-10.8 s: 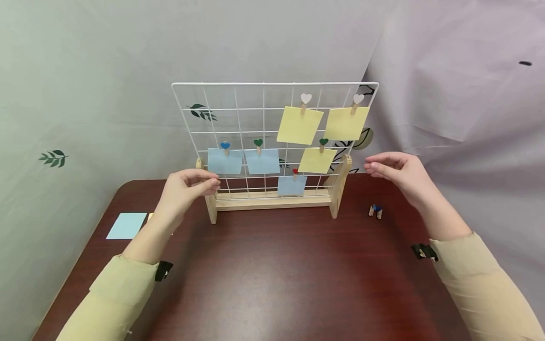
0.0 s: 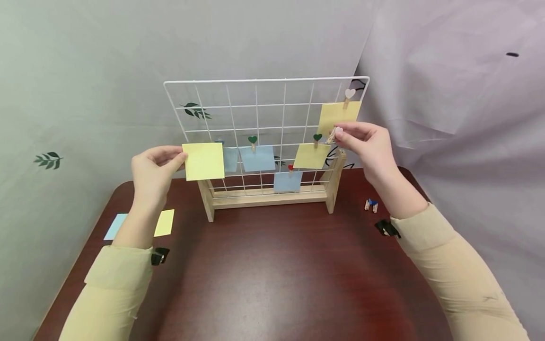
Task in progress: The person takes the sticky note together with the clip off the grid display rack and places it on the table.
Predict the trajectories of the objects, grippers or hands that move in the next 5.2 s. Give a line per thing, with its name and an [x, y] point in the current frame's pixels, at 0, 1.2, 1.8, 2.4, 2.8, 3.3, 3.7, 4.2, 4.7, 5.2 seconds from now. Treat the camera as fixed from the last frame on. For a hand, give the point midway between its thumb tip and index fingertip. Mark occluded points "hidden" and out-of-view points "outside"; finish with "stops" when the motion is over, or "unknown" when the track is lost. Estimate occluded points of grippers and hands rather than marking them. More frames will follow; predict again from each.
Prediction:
yellow sticky note: [204, 161] [182, 190] [170, 203] [177, 212] [180, 214] [186, 213] [187, 214] [192, 212] stops
white heart wooden clip: [335, 134] [357, 162] [371, 177] [384, 191] [389, 201] [389, 205] [387, 206] stops
left hand: [179, 151] [153, 187] [144, 201] [149, 213] [156, 213] [161, 212] [163, 212] [167, 213] stops
right hand: [334, 128] [357, 157] [372, 174] [388, 188] [393, 198] [393, 203] [388, 203] stops

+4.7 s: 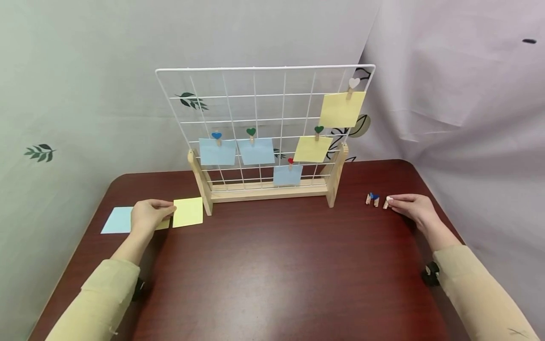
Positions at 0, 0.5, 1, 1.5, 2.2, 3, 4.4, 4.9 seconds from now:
yellow sticky note: [188, 212] [186, 212] [176, 214] stops
left hand: [167, 208] [167, 209] [165, 207] [171, 201] [186, 198] [193, 188] [248, 160] [270, 147]
right hand: [389, 201] [387, 201] [391, 200] [394, 196] [388, 180] [379, 171] [367, 132] [362, 116]

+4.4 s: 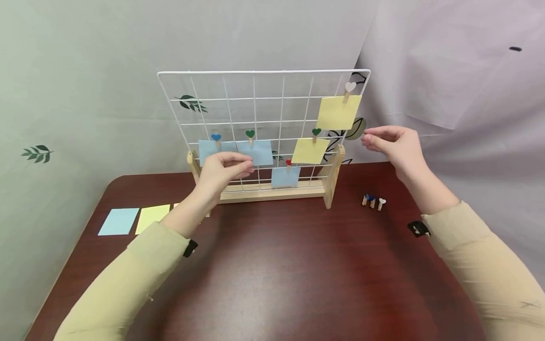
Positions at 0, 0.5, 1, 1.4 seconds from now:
left hand: [247, 161] [269, 148] [285, 136] [297, 126]
right hand: [363, 134] [358, 119] [357, 103] [357, 95]

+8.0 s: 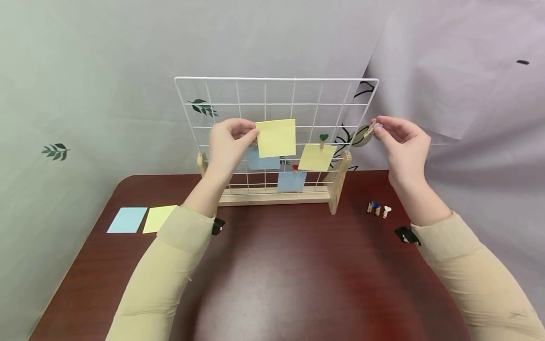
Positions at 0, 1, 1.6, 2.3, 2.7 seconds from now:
yellow sticky note: [276, 138] [244, 162] [218, 183] [195, 211] [185, 224]
white heart wooden clip: [370, 129] [378, 155] [381, 171] [384, 189] [387, 199]
left hand: [253, 128] [220, 154] [193, 176] [171, 208] [160, 221]
right hand: [374, 120] [381, 148] [385, 165] [386, 184] [389, 194]

